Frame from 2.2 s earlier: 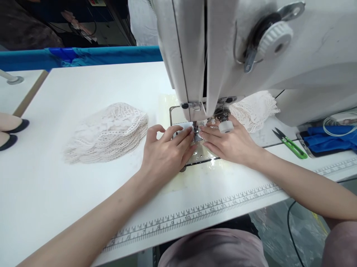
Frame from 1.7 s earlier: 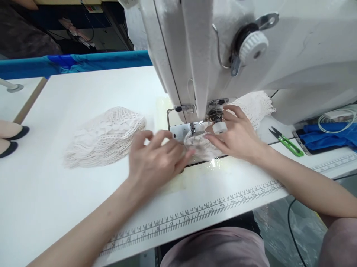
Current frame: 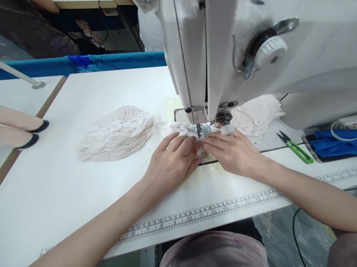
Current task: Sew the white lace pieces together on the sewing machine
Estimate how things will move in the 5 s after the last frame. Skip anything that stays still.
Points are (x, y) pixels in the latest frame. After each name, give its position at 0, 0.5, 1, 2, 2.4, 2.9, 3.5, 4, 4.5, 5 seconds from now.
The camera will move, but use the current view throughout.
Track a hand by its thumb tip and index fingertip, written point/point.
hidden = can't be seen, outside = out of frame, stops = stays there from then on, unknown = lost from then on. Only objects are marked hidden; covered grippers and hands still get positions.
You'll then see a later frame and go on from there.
white lace piece: (187, 135) (187, 136) (196, 139) (184, 139) (187, 134) (187, 134) (187, 134) (187, 131) (187, 125) (189, 141)
left hand: (201, 156)/(202, 145) (195, 154)/(200, 151) (203, 140)/(200, 136) (196, 158)/(203, 148) (196, 152)/(203, 142) (197, 156)/(204, 147) (196, 153)/(203, 144) (197, 154)/(203, 145) (196, 148)/(202, 139) (182, 140)/(182, 148)
right hand: (217, 146)/(206, 148) (212, 143)/(201, 143) (205, 134)/(204, 135) (209, 150)/(206, 150) (208, 146)/(205, 144) (208, 147)/(205, 143) (208, 145)/(206, 143) (208, 144)/(204, 140) (208, 143)/(205, 139) (207, 155)/(195, 136)

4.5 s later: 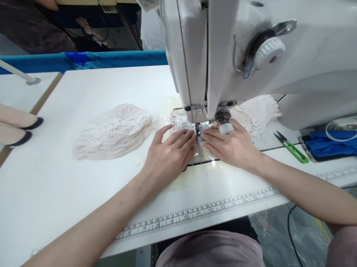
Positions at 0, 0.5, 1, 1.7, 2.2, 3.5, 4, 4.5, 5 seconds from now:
white lace piece: (185, 124) (187, 140) (180, 175) (181, 175) (181, 174) (179, 173) (176, 172) stops
left hand: (194, 147)/(201, 138) (181, 139)/(181, 147) (184, 148)/(182, 156) (187, 148)/(183, 155) (185, 147)/(179, 155) (182, 145)/(177, 153) (183, 145)/(177, 152) (183, 143)/(177, 152) (185, 143)/(179, 152)
right hand: (206, 142)/(204, 139) (205, 154)/(194, 135) (205, 158)/(192, 151) (202, 162)/(201, 163) (202, 165)/(202, 163) (203, 172)/(200, 160) (201, 166)/(196, 159) (200, 170)/(199, 165) (198, 174)/(205, 173)

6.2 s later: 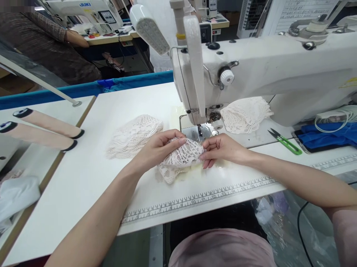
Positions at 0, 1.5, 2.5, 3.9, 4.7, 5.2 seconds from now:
white lace piece: (182, 158) (194, 159) (188, 169) (185, 165) stops
left hand: (188, 140)/(185, 148) (201, 175)/(199, 179) (190, 142)/(189, 139) (192, 142)/(190, 147) stops
right hand: (197, 159)/(202, 156) (200, 150)/(199, 146) (200, 156)/(199, 147) (197, 163)/(196, 147) (196, 161)/(196, 147) (196, 160)/(196, 148)

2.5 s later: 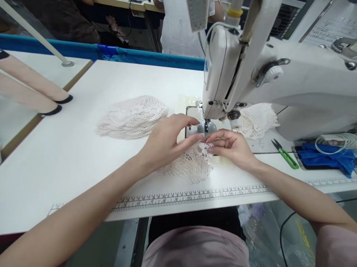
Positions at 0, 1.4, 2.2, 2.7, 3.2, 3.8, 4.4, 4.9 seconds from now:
left hand: (201, 135)/(198, 132) (201, 135)/(197, 140) (200, 135)/(196, 141) (201, 135)/(196, 141) (204, 144)/(201, 142) (202, 150)/(200, 150) stops
right hand: (208, 152)/(208, 142) (204, 159)/(204, 141) (204, 156)/(204, 142) (204, 155)/(204, 142) (205, 153)/(204, 142) (204, 152)/(204, 142) unknown

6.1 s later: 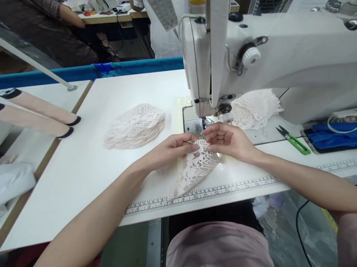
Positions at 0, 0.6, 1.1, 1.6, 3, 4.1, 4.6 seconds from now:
white lace piece: (195, 165) (199, 168) (212, 189) outside (231, 236) (231, 236) (229, 225)
left hand: (201, 147)/(198, 152) (200, 148)/(199, 152) (218, 172)/(206, 174) (224, 251)/(216, 253) (209, 220)/(207, 232) (212, 229)/(204, 245) (211, 231)/(209, 228)
right hand: (207, 151)/(204, 135) (209, 145)/(206, 132) (222, 159)/(218, 152) (247, 260)/(244, 237) (220, 231)/(217, 212) (220, 231)/(219, 210) (219, 235)/(219, 220)

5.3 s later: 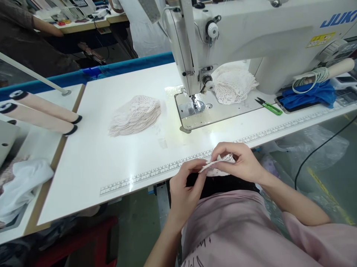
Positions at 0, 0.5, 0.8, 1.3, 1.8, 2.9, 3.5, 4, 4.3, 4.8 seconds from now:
white lace piece: (218, 165) (217, 175) (215, 178) (209, 187) (209, 191) (206, 191) (206, 189) (208, 185) (209, 183) (212, 179)
green thread snips: (269, 107) (269, 107) (269, 107) (267, 102) (222, 172) (225, 164) (234, 168) (229, 170) (231, 169) (234, 162)
left hand: (205, 169)/(205, 166) (209, 168)/(209, 172) (212, 167)/(214, 169) (206, 169)/(212, 176) (206, 172)/(213, 169) (205, 169)/(211, 170) (205, 169)/(211, 173) (207, 166)/(210, 175) (208, 166)/(211, 168) (208, 163)/(211, 173)
right hand: (212, 164)/(212, 164) (210, 162)/(212, 164) (234, 132)/(231, 132) (275, 109)/(267, 99) (233, 171)/(209, 163) (226, 171)/(211, 157) (216, 178)/(212, 168) (214, 164)/(209, 167) (214, 163)/(210, 164) (215, 164)/(214, 165)

